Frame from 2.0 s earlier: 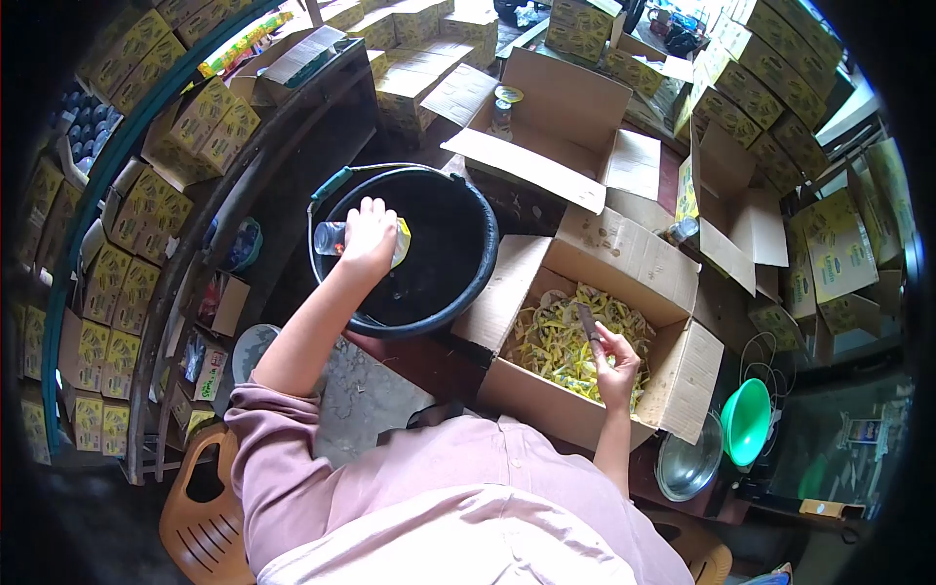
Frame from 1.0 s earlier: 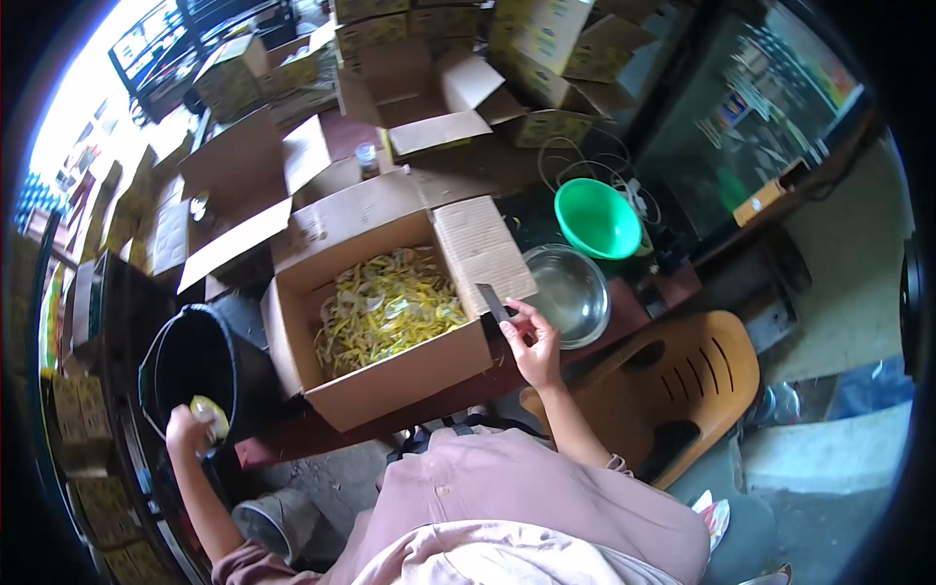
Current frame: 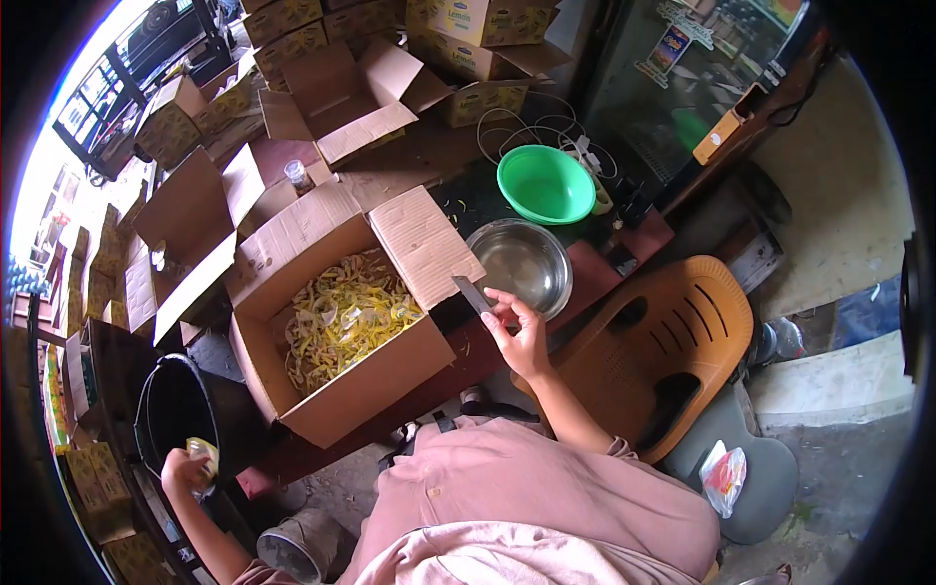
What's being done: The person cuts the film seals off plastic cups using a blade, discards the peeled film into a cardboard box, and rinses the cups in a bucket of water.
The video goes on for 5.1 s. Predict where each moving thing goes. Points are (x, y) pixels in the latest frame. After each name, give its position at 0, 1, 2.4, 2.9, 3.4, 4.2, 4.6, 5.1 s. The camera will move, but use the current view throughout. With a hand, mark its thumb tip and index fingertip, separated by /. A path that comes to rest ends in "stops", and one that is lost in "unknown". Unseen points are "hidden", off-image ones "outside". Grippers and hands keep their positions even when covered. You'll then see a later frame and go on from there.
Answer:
clear plastic cup with yellow rim: (200, 465) (201, 466) (261, 307) (257, 306) (263, 309) (271, 314) (277, 331) (288, 342)
flat metal blade: (474, 297) (442, 279) (278, 275) (273, 285) (272, 286) (276, 288) (280, 285) (273, 280)
yellow printed film seal: (203, 453) (201, 453) (265, 295) (259, 292) (266, 293) (274, 298) (280, 301) (285, 307)
left hand: (207, 459)/(196, 470) (204, 464)/(194, 463) (279, 322)/(239, 283) (277, 324)/(234, 289) (283, 323)/(254, 294) (285, 331)/(271, 297) (288, 336)/(281, 301) (276, 343)/(302, 313)
right hand: (488, 313)/(488, 291) (454, 298)/(454, 276) (308, 265)/(288, 265) (305, 276)/(286, 275) (296, 282)/(259, 270) (299, 278)/(259, 263) (298, 285)/(260, 268) (292, 285)/(256, 271)

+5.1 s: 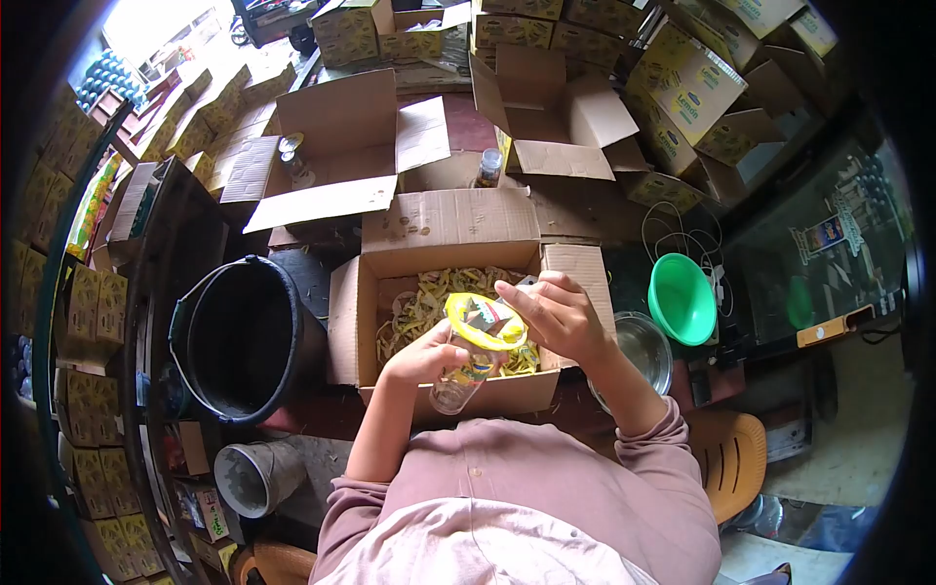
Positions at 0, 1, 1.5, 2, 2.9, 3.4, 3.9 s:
clear plastic cup with yellow rim: (469, 355) (476, 318) (483, 342) (477, 377) (464, 372) (459, 315) (443, 318)
flat metal blade: (506, 297) (510, 287) (525, 290) (516, 295) (519, 273) (520, 314) (493, 307)
yellow printed film seal: (486, 320) (485, 300) (496, 315) (494, 341) (510, 281) hidden hidden
left hand: (463, 354)/(493, 332) (496, 337)/(478, 295) (503, 373)/(503, 325) (455, 399)/(515, 382) (424, 379)/(497, 379) (476, 356)/(455, 288) (481, 335)/(431, 295)
right hand: (515, 310)/(501, 281) (526, 297)/(514, 266) (521, 310)/(513, 278) (508, 325)/(500, 304) (526, 272)/(528, 264) (530, 327)/(519, 303) (495, 326)/(500, 318)

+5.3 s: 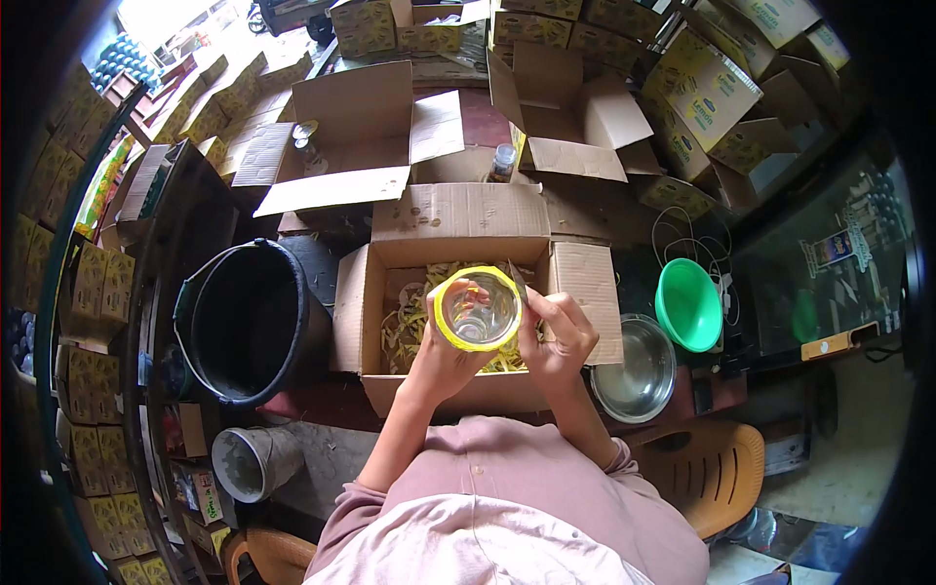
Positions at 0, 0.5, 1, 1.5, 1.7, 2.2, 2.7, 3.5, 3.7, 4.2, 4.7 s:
clear plastic cup with yellow rim: (475, 312) (472, 315) (477, 320) (471, 312) (473, 313) (476, 321) (476, 317) (480, 319) (482, 323) (483, 326) (487, 332)
flat metal blade: (521, 290) (514, 288) (524, 289) (520, 313) (522, 312) (534, 294) (519, 316) (528, 306) (531, 304) stops
left hand: (497, 339)/(467, 285) (493, 350)/(467, 290) (498, 353)/(473, 291) (499, 344)/(470, 283) (500, 350)/(472, 285) (505, 356)/(478, 292) (492, 347)/(471, 285) (501, 355)/(475, 290) (502, 359)/(482, 293) (496, 366)/(480, 295) (493, 371)/(486, 302)
right hand: (522, 305)/(525, 289) (520, 310)/(521, 289) (522, 318)/(524, 296) (516, 335)/(524, 312) (517, 333)/(526, 310) (529, 321)/(536, 304) (520, 336)/(524, 314) (527, 331)/(531, 311) (528, 327)/(532, 307) stops

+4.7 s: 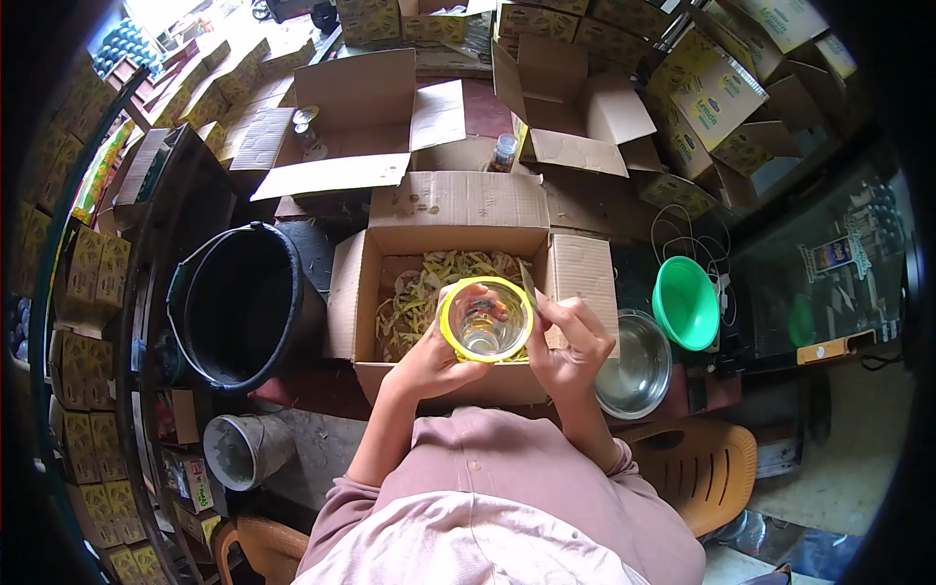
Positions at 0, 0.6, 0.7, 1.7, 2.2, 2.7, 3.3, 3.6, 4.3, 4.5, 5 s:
clear plastic cup with yellow rim: (484, 320) (487, 319) (481, 317) (483, 324) (487, 329) (483, 331) (486, 347) (477, 320) (482, 305) stops
flat metal blade: (529, 287) (535, 285) (536, 295) (536, 310) (541, 290) (531, 301) (517, 299) (527, 290) stops
left hand: (489, 360)/(484, 289) (495, 360)/(489, 293) (491, 357)/(483, 287) (493, 362)/(488, 293) (501, 367)/(494, 298) (497, 371)/(495, 303) (489, 391)/(507, 321) (497, 361)/(477, 280) (496, 340)/(479, 275) (493, 344)/(485, 282) (490, 342)/(480, 275)
right hand: (532, 312)/(533, 294) (533, 311)/(538, 291) (535, 317)/(540, 301) (533, 328)/(537, 313) (535, 317)/(542, 300) (528, 323)/(532, 309) (520, 325)/(522, 305) (529, 312)/(532, 295) (524, 308)/(527, 290) (525, 307)/(528, 289) (529, 311)/(533, 295)

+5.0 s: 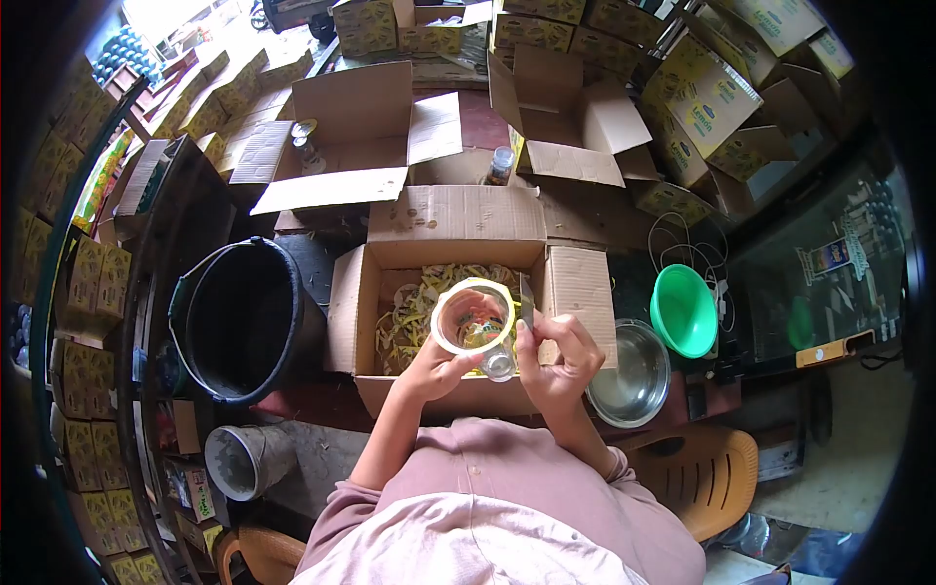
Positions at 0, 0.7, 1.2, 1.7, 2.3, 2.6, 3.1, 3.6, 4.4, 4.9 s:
left hand: (487, 358)/(477, 292) (484, 362)/(479, 309) (483, 363)/(481, 314) (490, 368)/(486, 310) (495, 370)/(483, 307) (492, 379)/(490, 313) (495, 360)/(463, 293) (495, 362)/(467, 295) (488, 353)/(478, 291) (488, 356)/(480, 296)

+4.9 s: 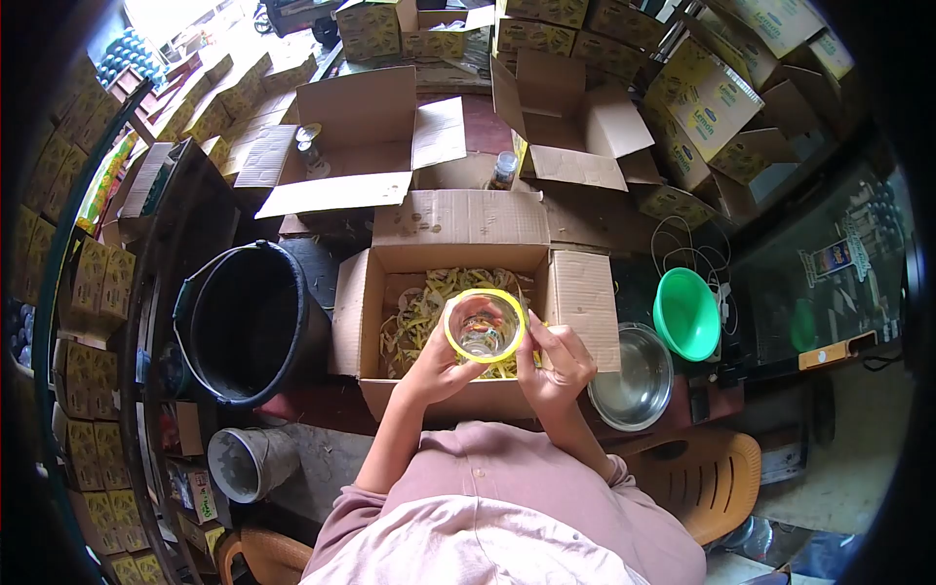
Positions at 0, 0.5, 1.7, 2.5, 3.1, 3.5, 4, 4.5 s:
clear plastic cup with yellow rim: (483, 328) (484, 339) (480, 341) (477, 340) (478, 347) (480, 336) (474, 326) (484, 342)
left hand: (492, 359)/(484, 300) (499, 375)/(494, 312) (499, 379)/(491, 314) (502, 371)/(480, 306) (498, 381)/(480, 314) (502, 368)/(481, 300) (496, 355)/(475, 297) (501, 372)/(492, 312)

